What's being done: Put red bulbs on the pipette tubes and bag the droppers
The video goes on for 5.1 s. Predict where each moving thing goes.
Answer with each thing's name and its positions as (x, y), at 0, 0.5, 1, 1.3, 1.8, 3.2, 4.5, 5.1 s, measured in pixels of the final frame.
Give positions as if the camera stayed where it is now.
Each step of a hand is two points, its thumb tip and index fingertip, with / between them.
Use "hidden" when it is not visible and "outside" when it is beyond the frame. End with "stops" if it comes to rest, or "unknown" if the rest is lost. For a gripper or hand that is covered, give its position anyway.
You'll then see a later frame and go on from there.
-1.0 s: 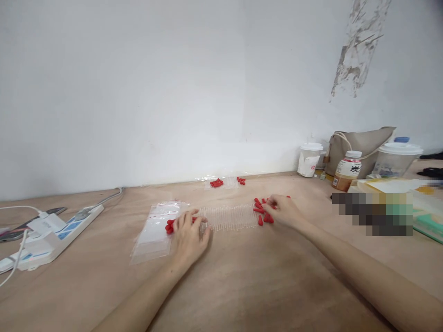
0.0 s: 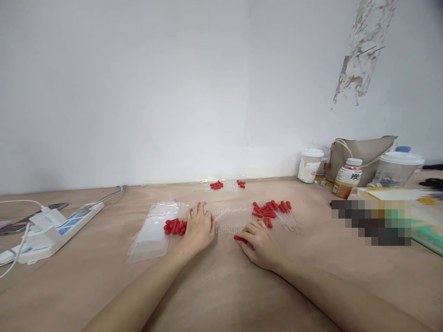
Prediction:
red rubber bulb: (240, 239) (238, 241) (239, 240) (240, 242) (239, 246) (237, 243) (275, 202) hidden
clear pipette tube: (215, 219) (222, 243) (225, 241) (226, 243) (227, 246) (227, 243) (284, 219) hidden
left hand: (212, 223)/(212, 223) (224, 246)/(220, 244) (224, 241)/(222, 245) (226, 243)/(223, 249) (228, 245)/(222, 253) (224, 243)/(230, 245) (224, 245)/(227, 223) (218, 234)/(216, 226)
right hand: (241, 239)/(236, 239) (239, 242)/(234, 242) (240, 241)/(235, 242) (240, 243)/(234, 243) (238, 248)/(235, 248) (236, 244)/(231, 242) (272, 203)/(272, 204) (253, 211)/(254, 212)

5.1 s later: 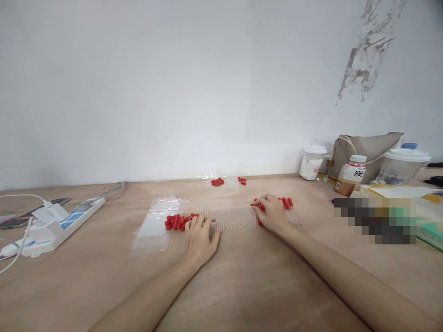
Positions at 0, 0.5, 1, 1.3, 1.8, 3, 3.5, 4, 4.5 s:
red rubber bulb: (257, 205) (250, 237) (252, 239) (255, 229) (244, 230) (239, 235) (242, 235) (242, 238) (241, 238)
clear pipette tube: hidden hidden hidden (218, 217) (226, 230) (226, 235) (228, 234) (230, 237) (229, 239)
left hand: (218, 229)/(217, 222) (212, 209)/(206, 213) (222, 205)/(218, 205) (218, 216)/(218, 220) (223, 231)/(228, 231) (222, 235)/(227, 237) (224, 235)/(228, 237) (226, 237)/(229, 242) (229, 239)/(233, 244)
right hand: (254, 208)/(255, 208) (251, 237)/(251, 238) (252, 239)/(253, 239) (253, 232)/(253, 232) (244, 233)/(238, 231) (239, 238)/(234, 237) (239, 238)/(237, 238) (238, 242)/(239, 241) (237, 241)/(236, 241)

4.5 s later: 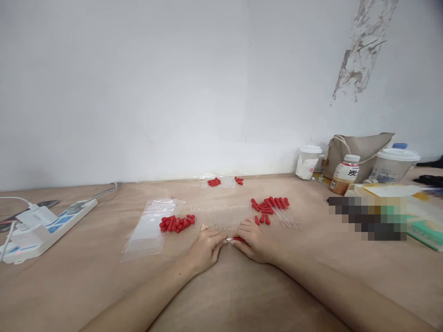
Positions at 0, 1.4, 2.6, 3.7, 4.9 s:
red rubber bulb: (237, 239) (244, 215) hidden hidden hidden
clear pipette tube: (226, 240) (230, 231) hidden hidden hidden
red rubber bulb: (257, 219) hidden (262, 216) (271, 209) (237, 231)
clear pipette tube: hidden hidden hidden (213, 214) (223, 230)
left hand: (226, 240)/(229, 245) (226, 242)/(227, 236) (225, 241)/(228, 242) (210, 215)/(206, 212) (216, 232)/(225, 231)
right hand: (233, 242)/(232, 242) (243, 216)/(241, 210) (254, 217)/(262, 219) (266, 204)/(265, 207) (236, 235)/(231, 232)

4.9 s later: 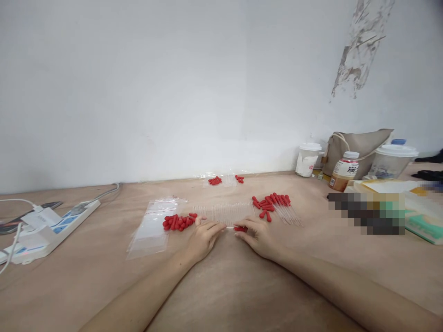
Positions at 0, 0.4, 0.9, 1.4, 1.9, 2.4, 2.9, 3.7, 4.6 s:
red rubber bulb: (239, 228) (240, 230) (242, 232) (240, 235) (243, 231) (241, 233) (244, 224) (282, 191) hidden
clear pipette tube: (225, 228) (227, 230) (230, 233) (229, 235) (229, 233) (229, 234) (230, 231) (289, 209) hidden
red rubber bulb: (262, 215) (262, 215) (262, 215) (262, 215) (262, 215) (262, 215) (262, 215) (262, 215) (264, 206)
left hand: (219, 230)/(227, 228) (218, 232)/(231, 229) (223, 235)/(233, 232) (228, 236)/(236, 233) (225, 234)/(228, 233) (226, 235)/(229, 237) (225, 234)/(230, 233) (223, 233)/(226, 227) (208, 213)/(208, 216)
right hand: (238, 232)/(233, 229) (236, 231)/(233, 232) (237, 236)/(238, 236) (235, 237)/(234, 237) (240, 235)/(238, 234) (237, 236)/(233, 236) (239, 230)/(237, 220) (277, 193)/(279, 189) (263, 210)/(260, 213)

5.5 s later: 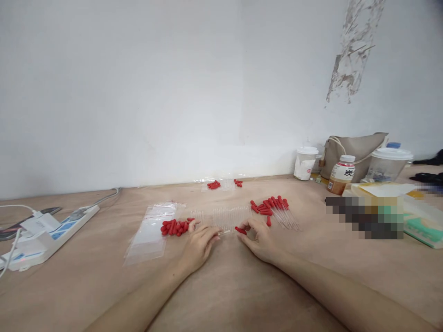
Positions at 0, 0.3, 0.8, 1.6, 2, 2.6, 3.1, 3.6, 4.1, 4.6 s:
red rubber bulb: (240, 230) (238, 234) (240, 237) (240, 242) (237, 243) (238, 242) (238, 230) (256, 206) (275, 193) hidden
clear pipette tube: (221, 233) (225, 234) (228, 239) (227, 243) (226, 244) (226, 244) (224, 237) (250, 230) (284, 211) hidden
left hand: (217, 235)/(222, 234) (219, 237)/(225, 235) (220, 241)/(228, 238) (222, 244)/(231, 243) (224, 244)/(232, 243) (224, 246)/(224, 251) (224, 240)/(227, 240) (223, 241)/(226, 229) (223, 242)/(228, 236) (218, 235)/(213, 245)
right hand: (241, 234)/(239, 230) (238, 239)/(232, 233) (238, 240)/(232, 238) (236, 245)/(233, 245) (233, 246)/(229, 244) (236, 247)/(232, 246) (236, 234)/(237, 232) (254, 206)/(255, 198) (271, 194)/(274, 192) (261, 216)/(275, 223)

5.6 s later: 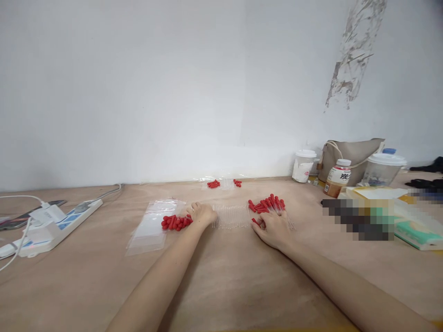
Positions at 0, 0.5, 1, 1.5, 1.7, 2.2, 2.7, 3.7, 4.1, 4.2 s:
red rubber bulb: (257, 221) (239, 219) (232, 228) (233, 230) (233, 232) (233, 234) (233, 235) (273, 185) (272, 193) (270, 194)
clear pipette tube: (214, 217) (220, 227) (220, 230) (222, 232) (222, 234) (223, 237) (223, 238) (280, 204) (281, 211) (280, 212)
left hand: (214, 210)/(211, 212) (214, 230)/(218, 229) (216, 232)/(221, 232) (219, 236)/(223, 236) (219, 236)/(223, 237) (220, 237)/(224, 239) (222, 239)/(225, 240) (218, 233)/(221, 227) stops
right hand: (255, 221)/(261, 226) (238, 224)/(234, 222) (231, 232)/(226, 231) (231, 234)/(228, 235) (231, 236)/(229, 236) (232, 237)/(227, 237) (231, 240)/(227, 239) (272, 189)/(270, 184) (270, 197)/(270, 193) (268, 199)/(267, 196)

